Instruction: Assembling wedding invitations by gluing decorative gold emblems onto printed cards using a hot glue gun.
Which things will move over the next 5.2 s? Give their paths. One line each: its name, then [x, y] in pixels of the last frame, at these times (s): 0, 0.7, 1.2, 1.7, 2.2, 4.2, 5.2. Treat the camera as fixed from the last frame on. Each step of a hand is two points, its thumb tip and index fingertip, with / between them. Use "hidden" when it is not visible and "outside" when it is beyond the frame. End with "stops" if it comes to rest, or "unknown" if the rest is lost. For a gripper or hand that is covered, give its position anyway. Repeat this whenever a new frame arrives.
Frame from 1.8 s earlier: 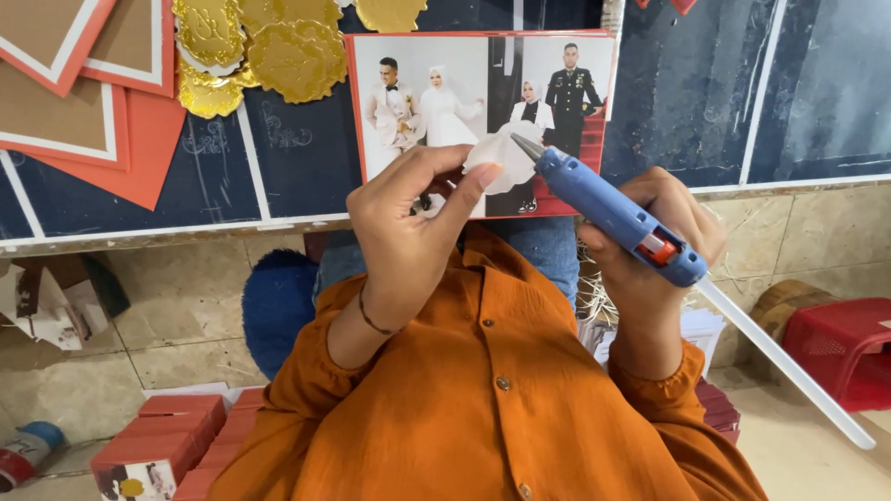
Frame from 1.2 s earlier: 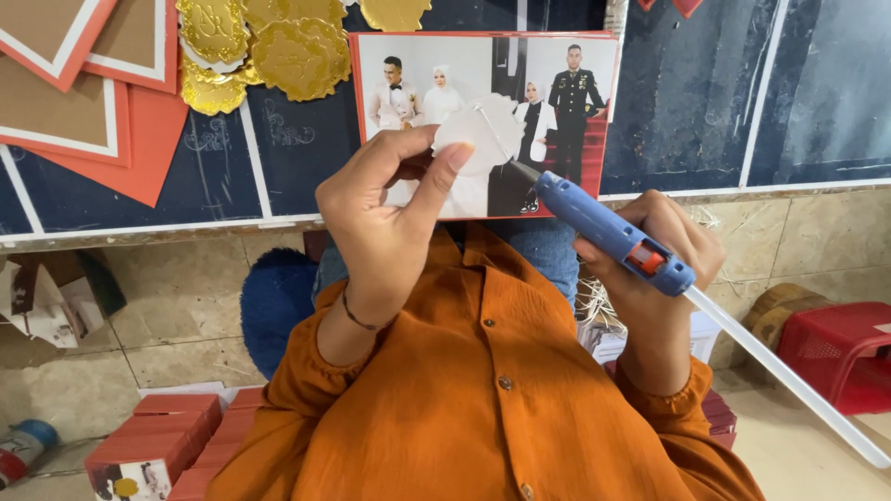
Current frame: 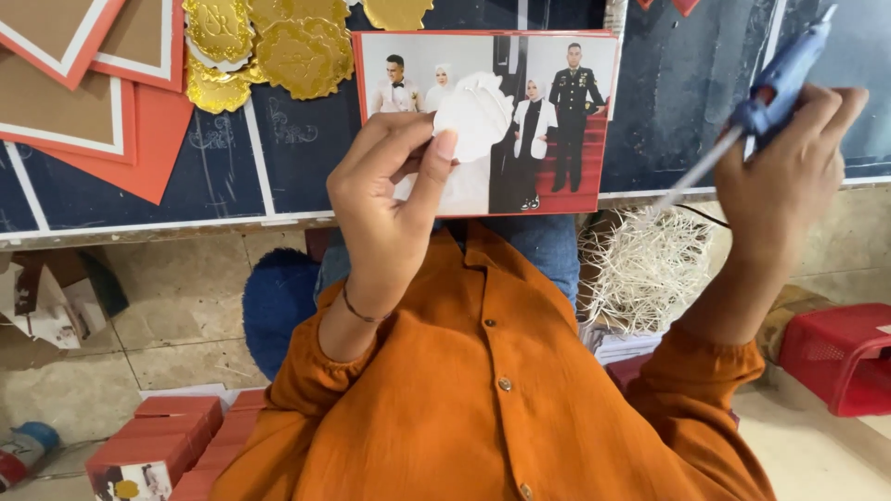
gold emblem with white back: [473, 117] [483, 125] [510, 113] [499, 127] [495, 131] hidden [573, 111]
red-edged wedding photo card: [483, 124] [483, 124] [483, 124] [483, 124] [483, 124] [483, 124] [553, 98]
left hand: [448, 141]/[450, 134] [480, 152]/[473, 158] [473, 124]/[465, 119] [467, 133]/[454, 150] [469, 139]/[449, 156] [654, 138]/[681, 6] [300, 61]/[254, 46]
right hand: [747, 116]/[791, 108] [490, 156]/[503, 148] [536, 132]/[540, 127] [518, 131]/[531, 137] [514, 133]/[532, 142] [625, 139]/[641, 139] [681, 111]/[676, 123]

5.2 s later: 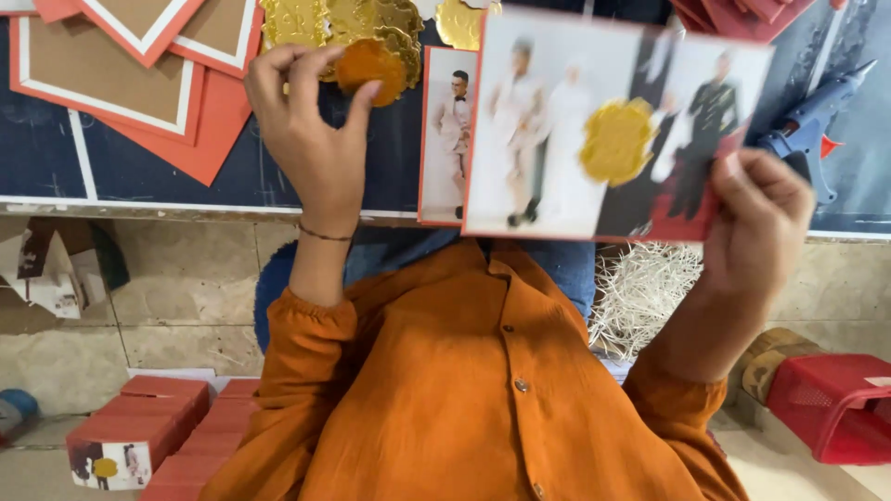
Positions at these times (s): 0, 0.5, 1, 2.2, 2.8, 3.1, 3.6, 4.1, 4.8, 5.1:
blue hot glue gun: [814, 118] [814, 118] [814, 118] [698, 236] [655, 238] [640, 249] [663, 224] [667, 223] [794, 121] [794, 121]
gold emblem with white back: [370, 71] [443, 119] [591, 149] [579, 168] [567, 166] [553, 152] [566, 164] [546, 146] [534, 143] [547, 149]
left hand: [372, 67]/[336, 49] [415, 112]/[405, 97] [593, 191]/[581, 171] [554, 181]/[537, 187] [543, 182]/[529, 184] [529, 172]/[512, 174] [540, 183]/[525, 183] [521, 167]/[507, 171] [516, 162]/[496, 151] [536, 175]/[530, 183]

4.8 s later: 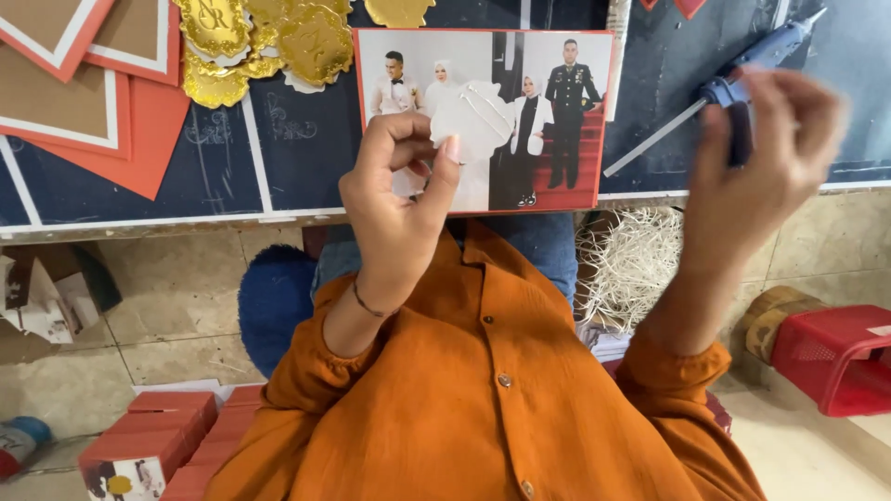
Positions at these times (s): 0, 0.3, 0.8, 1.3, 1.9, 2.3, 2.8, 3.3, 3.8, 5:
gold emblem with white back: [469, 121] [484, 126] [513, 123] [497, 128] [493, 127] [491, 128] [493, 127] [493, 128] hidden [507, 128]
red-edged wedding photo card: [482, 122] [482, 122] [482, 122] [482, 122] [482, 122] [482, 122] [482, 122] [482, 122] [482, 122] [500, 122]
left hand: [452, 143]/[432, 134] [471, 156]/[471, 165] [479, 132]/[469, 131] [467, 137]/[454, 152] [470, 136]/[452, 155] [468, 135]/[451, 154] [469, 133]/[448, 155] [468, 136]/[442, 157] [646, 110]/outside [338, 58]/[282, 34]
right hand: [719, 90]/[738, 69] [491, 153]/[507, 154] [536, 132]/[538, 131] [518, 132]/[549, 120] [519, 130]/[516, 119] [522, 131]/[509, 112] [516, 125]/[504, 112] [512, 124]/[504, 114] [621, 102]/[630, 87] [591, 141]/[609, 147]

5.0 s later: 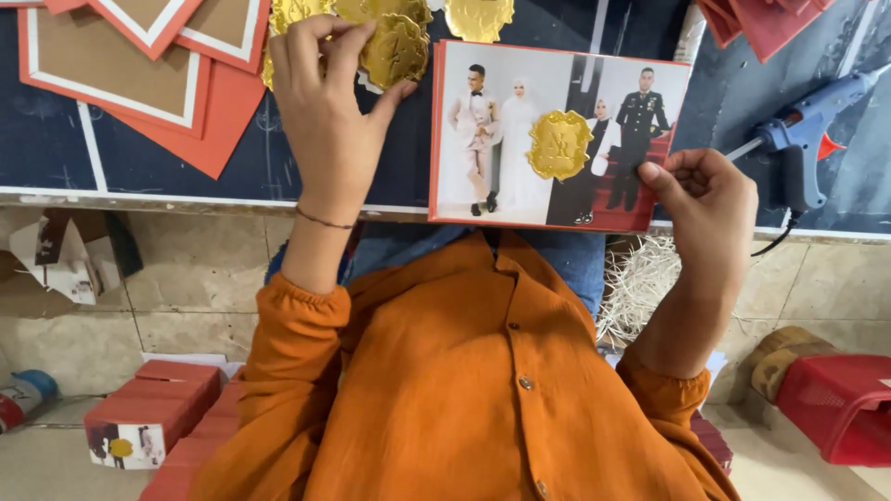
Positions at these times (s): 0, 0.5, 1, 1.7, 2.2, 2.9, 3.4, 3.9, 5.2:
blue hot glue gun: [813, 118] [813, 118] [813, 118] [813, 118] [813, 118] [676, 255] [658, 250] [653, 259] [805, 125]
gold emblem with white back: [560, 145] [601, 163] hidden hidden hidden hidden hidden hidden hidden
gold emblem with white back: [394, 52] [384, 61] [365, 75] [592, 162] [597, 172] [584, 184] [575, 183] [557, 166] [545, 151]
red-edged wedding photo card: [554, 138] [597, 155] hidden hidden hidden hidden hidden hidden hidden
left hand: [414, 63]/[371, 36] [386, 66]/[353, 63] [327, 93]/[336, 88] [588, 203]/[581, 170] [571, 179]/[561, 174] [560, 188]/[545, 188] [551, 189]/[537, 189] [537, 177]/[522, 179] [524, 163]/[510, 154]
right hand: [644, 167]/[661, 174] [711, 190]/[711, 180] [874, 77]/[876, 38] [589, 177]/[603, 195] [779, 162]/[839, 129] [644, 260]/[661, 247] [621, 256]/[653, 264] [617, 265]/[648, 271] [779, 168]/[829, 127]

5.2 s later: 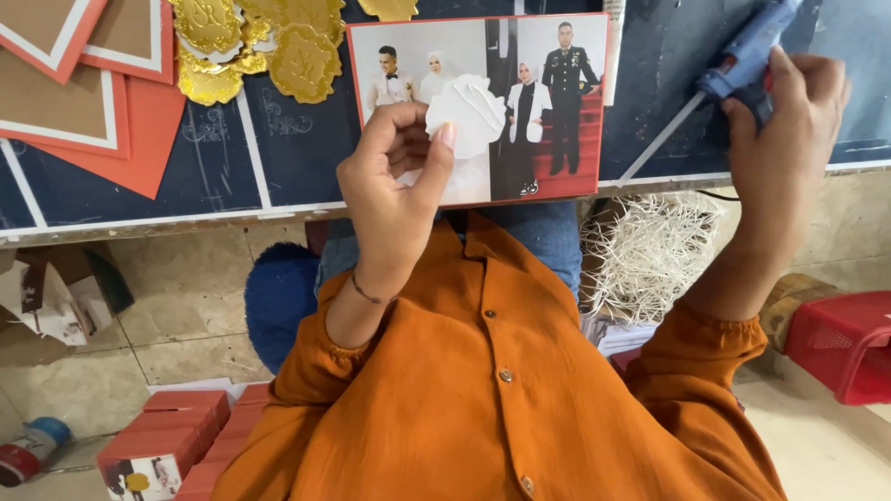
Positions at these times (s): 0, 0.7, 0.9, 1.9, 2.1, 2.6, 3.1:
gold emblem with white back: [465, 116] [497, 111] [508, 113] [490, 111] stops
left hand: [449, 132]/[436, 125] [460, 125]/[453, 121] [466, 123]/[453, 120] [465, 112]/[450, 128] stops
right hand: [732, 106]/[774, 54] [521, 129]/[524, 129] [538, 128]/[532, 130] [517, 121]/[527, 132] [517, 121]/[527, 136] [515, 121]/[532, 142] [515, 120]/[537, 115]

